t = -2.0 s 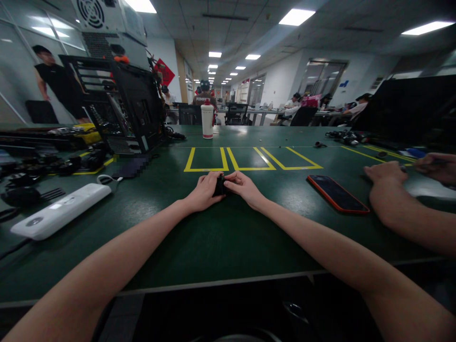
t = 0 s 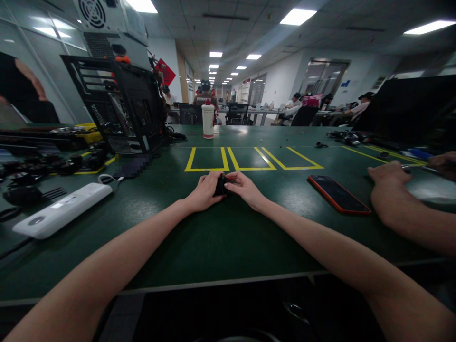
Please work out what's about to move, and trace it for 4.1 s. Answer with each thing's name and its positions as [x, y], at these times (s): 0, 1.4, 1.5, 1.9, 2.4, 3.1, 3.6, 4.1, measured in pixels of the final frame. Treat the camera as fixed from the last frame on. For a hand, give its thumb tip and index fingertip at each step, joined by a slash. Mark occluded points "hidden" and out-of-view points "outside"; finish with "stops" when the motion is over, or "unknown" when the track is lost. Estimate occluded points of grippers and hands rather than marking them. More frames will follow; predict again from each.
left hand: [224, 196]/[226, 176] [224, 196]/[225, 176] [223, 196]/[225, 176] [224, 196]/[226, 176] [224, 196]/[225, 176] [223, 194]/[222, 173] [219, 189]/[215, 170] [219, 190]/[216, 169]
right hand: [227, 186]/[226, 178] [227, 189]/[226, 177] [227, 191]/[226, 178] [227, 190]/[228, 179] [226, 186]/[227, 177] [234, 186]/[236, 176] [230, 195]/[230, 180] [230, 196]/[230, 183]

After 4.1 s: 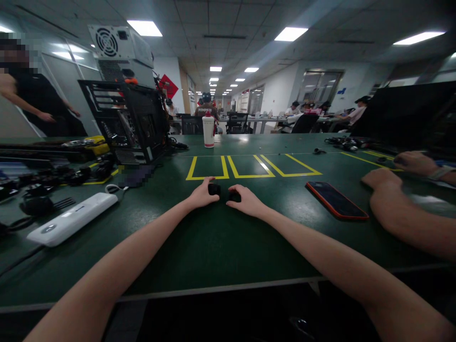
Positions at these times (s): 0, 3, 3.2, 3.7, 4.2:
small black cylindrical device: [214, 190] [100, 244] [159, 211] [218, 189] [213, 189]
left hand: [218, 198]/[216, 178] [119, 242]/[125, 224] [165, 218]/[169, 203] [224, 196]/[224, 184] [218, 198]/[218, 183]
right hand: [229, 203]/[229, 191] [260, 237]/[253, 229] [247, 222]/[240, 215] [222, 189]/[219, 186] [223, 191]/[220, 186]

